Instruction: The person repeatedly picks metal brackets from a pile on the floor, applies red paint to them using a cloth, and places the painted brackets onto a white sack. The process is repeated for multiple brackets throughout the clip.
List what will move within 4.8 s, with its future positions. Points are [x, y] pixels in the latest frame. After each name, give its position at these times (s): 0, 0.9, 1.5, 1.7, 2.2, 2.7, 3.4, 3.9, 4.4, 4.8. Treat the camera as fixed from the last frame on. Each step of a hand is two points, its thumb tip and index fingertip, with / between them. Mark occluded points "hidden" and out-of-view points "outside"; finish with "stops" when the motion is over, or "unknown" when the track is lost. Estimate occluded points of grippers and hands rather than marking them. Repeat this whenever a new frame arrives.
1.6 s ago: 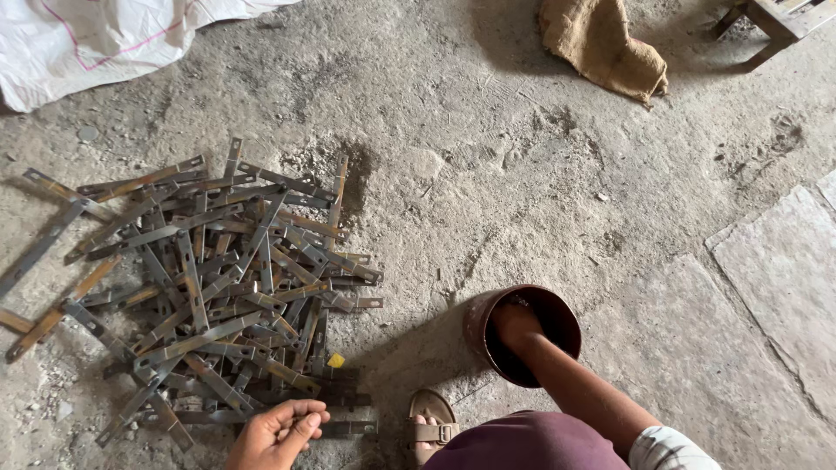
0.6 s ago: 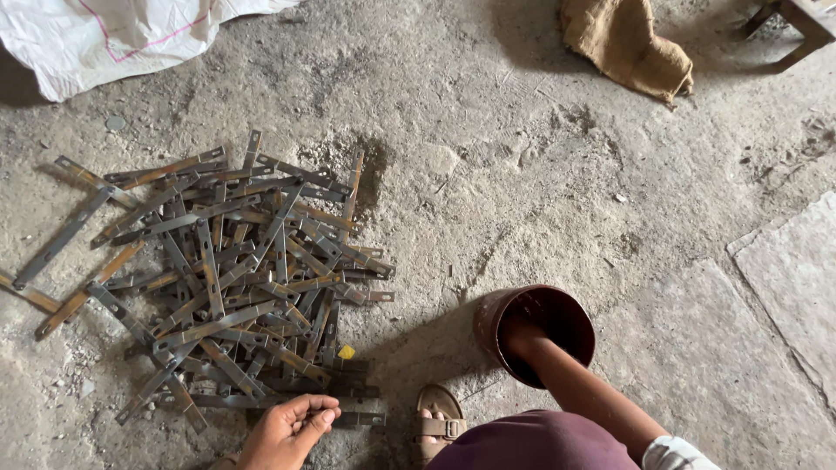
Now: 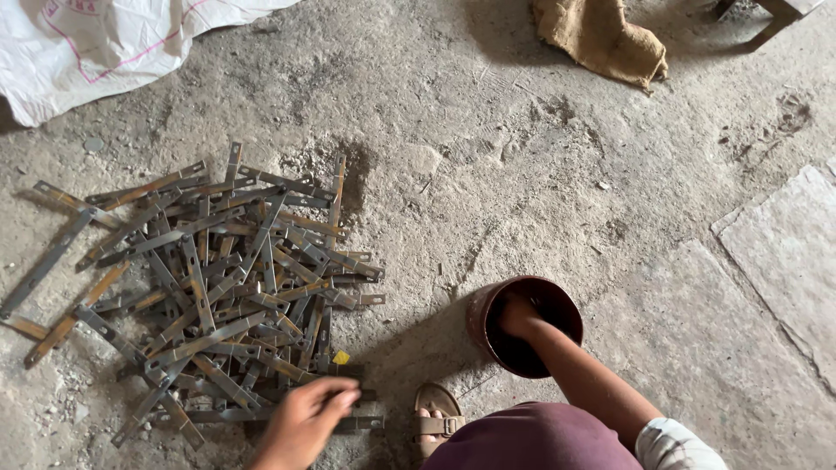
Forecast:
red paint-soaked cloth: hidden hidden [505, 323] [504, 318] [507, 309] [505, 300] [519, 301] [500, 306] [530, 308] [528, 305]
H-shaped metal bracket: [197, 283] [197, 283] [197, 283] [197, 283] [197, 283] [197, 283] [197, 283] [197, 283] [185, 276] [154, 268]
left hand: [350, 398]/[355, 388] [454, 355]/[472, 328] [455, 365]/[454, 332] [425, 363]/[421, 338] [361, 364]/[357, 345] [346, 372]/[340, 353] [301, 389]/[292, 373] [237, 351]/[244, 352] [234, 306]/[253, 313] [200, 302]/[183, 302]
right hand: [498, 312]/[498, 308] [496, 318]/[492, 313] [497, 302]/[494, 311] [499, 308]/[494, 317] [511, 306]/[512, 314] [499, 298]/[498, 284] [515, 288]/[505, 283] [492, 316]/[489, 292] [506, 307]/[507, 286] [509, 306]/[510, 288]

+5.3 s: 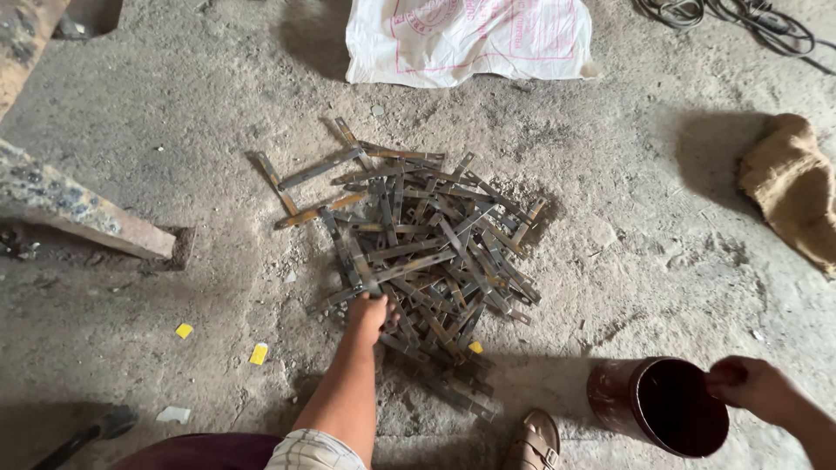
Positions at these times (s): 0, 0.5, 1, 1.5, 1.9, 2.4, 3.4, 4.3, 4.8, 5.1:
red paint-soaked cloth: [725, 380] [691, 395] [544, 285] [452, 264] [455, 276] [477, 328] [458, 253] [447, 278] [376, 292] [408, 286]
H-shaped metal bracket: [415, 265] [425, 286] [424, 288] [408, 294] [409, 298] [408, 292] [407, 292] [396, 298] [394, 291] [383, 291]
left hand: [386, 297]/[383, 293] [386, 315]/[387, 312] [375, 309]/[371, 297] [430, 329]/[416, 293] [424, 326]/[418, 295] [413, 316]/[418, 287] [389, 296]/[388, 294] [358, 341]/[339, 333] [352, 336]/[337, 312] [358, 336]/[346, 319]
right hand: [706, 388]/[706, 370] [669, 395]/[681, 386] [533, 293]/[535, 279] [448, 266]/[444, 264] [453, 282]/[448, 281] [478, 329]/[471, 327] [450, 258]/[452, 253] [446, 287]/[441, 278] [376, 296]/[372, 288] [404, 290]/[400, 278]

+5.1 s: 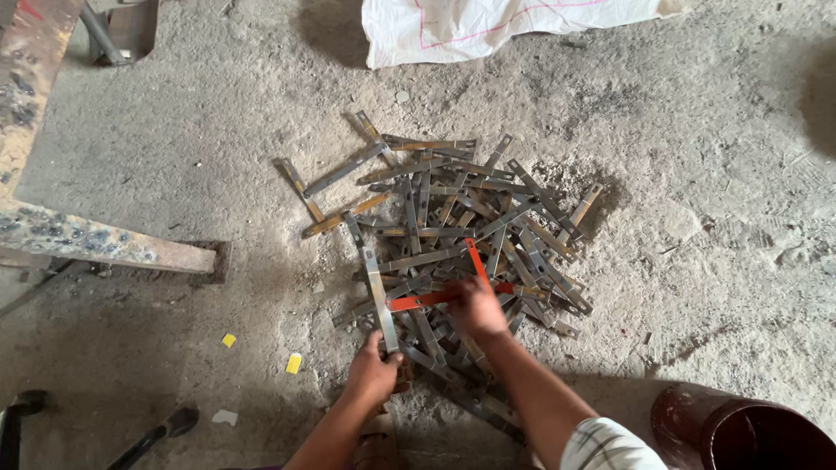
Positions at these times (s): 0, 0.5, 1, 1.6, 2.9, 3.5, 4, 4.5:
red paint-soaked cloth: [458, 295] [423, 298] [420, 249] [437, 240] [443, 331] [575, 219] [473, 281] [425, 298]
H-shaped metal bracket: [432, 299] [456, 292] [445, 304] [447, 302] [442, 293] [450, 280] [427, 275] [437, 282]
left hand: [402, 354]/[391, 333] [416, 345]/[409, 323] [421, 362]/[416, 333] [416, 352]/[413, 327] [400, 299]/[410, 311] [410, 306]/[412, 293] [387, 269]/[380, 257] [402, 283]/[416, 286]
right hand: [454, 300]/[450, 286] [416, 305]/[412, 289] [414, 259]/[412, 243] [427, 251]/[428, 236] [445, 355]/[440, 347] [571, 213]/[564, 207] [471, 286]/[460, 277] [421, 309]/[419, 287]

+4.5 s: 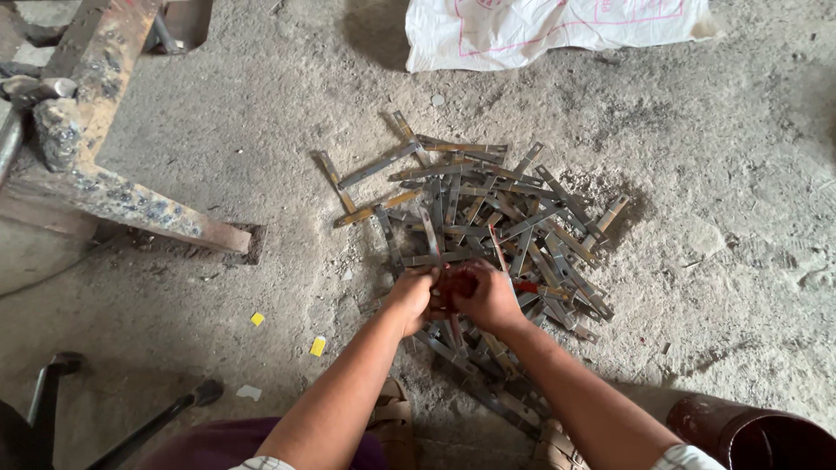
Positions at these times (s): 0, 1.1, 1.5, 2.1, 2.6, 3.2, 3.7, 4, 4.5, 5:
red paint-soaked cloth: [460, 285] [473, 310] [477, 284] [456, 273] [475, 223] [495, 296] [504, 295] [485, 271] [485, 268] [472, 296]
H-shaped metal bracket: [470, 273] [464, 265] [451, 275] [468, 293] [460, 303] [449, 302] [437, 303] [431, 302] [432, 301] [427, 291]
left hand: [436, 270]/[449, 275] [425, 262]/[435, 259] [408, 257]/[432, 274] [433, 281]/[446, 296] [427, 319]/[435, 311] [404, 316]/[411, 304] [391, 303]/[384, 300] [385, 302]/[382, 302] [385, 301]/[381, 302] [385, 294]/[379, 296]
right hand: [455, 295]/[455, 274] [474, 328]/[463, 297] [487, 282]/[476, 269] [449, 291]/[443, 272] [480, 227]/[478, 218] [486, 306]/[480, 297] [504, 303]/[496, 293] [479, 286]/[476, 274] [483, 276]/[477, 265] [473, 307]/[465, 291]

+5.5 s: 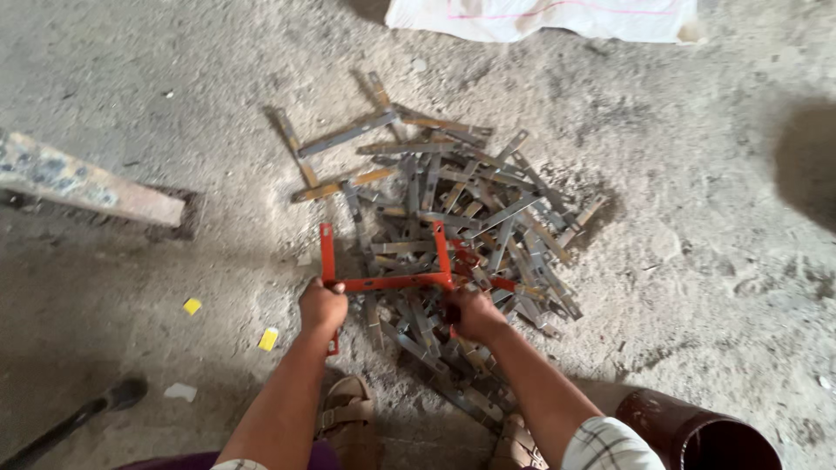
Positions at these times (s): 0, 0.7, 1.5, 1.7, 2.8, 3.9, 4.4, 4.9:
red paint-soaked cloth: [453, 308] [582, 268] [709, 245] [749, 236] [697, 269] [667, 256] [575, 294] [466, 282]
H-shaped metal bracket: [388, 282] [418, 253] [468, 291] [500, 179] outside stops
H-shaped metal bracket: [359, 227] [359, 227] [359, 227] [359, 227] [372, 226] [414, 222] [420, 271] [407, 271]
left hand: [340, 284]/[332, 284] [375, 241]/[379, 245] [426, 256]/[430, 261] [441, 163]/[453, 178] [390, 269]/[383, 272] [396, 207]/[386, 220] [380, 260]/[365, 262] [378, 272]/[346, 263]
right hand: [450, 319]/[444, 305] [571, 284]/[572, 262] [696, 268]/[692, 235] [741, 259]/[740, 223] [691, 292]/[692, 262] [662, 271]/[661, 243] [563, 306]/[563, 279] [463, 297]/[455, 283]

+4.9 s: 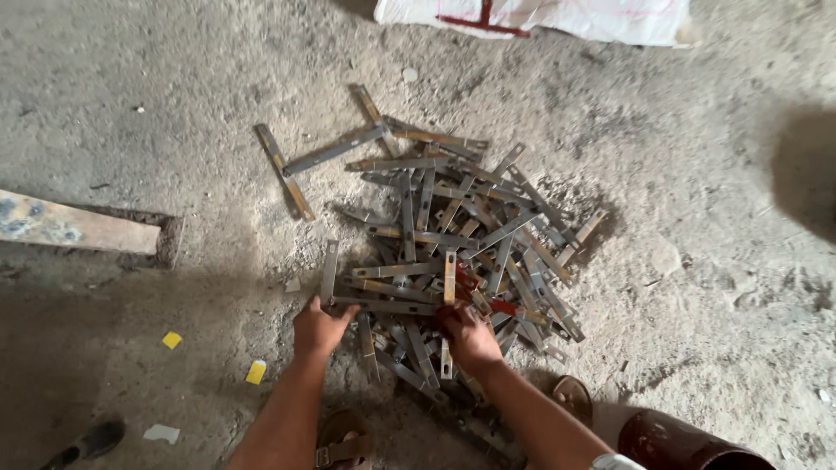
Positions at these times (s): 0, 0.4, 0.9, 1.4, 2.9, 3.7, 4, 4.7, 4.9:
red paint-soaked cloth: [451, 317] [442, 255] [439, 362] [444, 302] [390, 331] [384, 362] [403, 404] [588, 287] [602, 280]
H-shaped metal bracket: [388, 307] [385, 310] [384, 301] [396, 314] [423, 316] [410, 308] [407, 309] [453, 317] [451, 319]
left hand: [357, 308]/[322, 297] [352, 311]/[323, 310] [354, 304]/[322, 303] [348, 338]/[354, 315] [372, 351]/[373, 329] [359, 317]/[372, 315] [367, 322]/[374, 311] [424, 335]/[434, 316] [430, 322]/[462, 326]
right hand: [448, 334]/[439, 318] [441, 258]/[439, 250] [432, 373]/[427, 358] [433, 304]/[435, 296] [391, 338]/[383, 323] [384, 384]/[371, 375] [408, 427]/[403, 412] [591, 275]/[568, 266] [621, 273]/[616, 254]

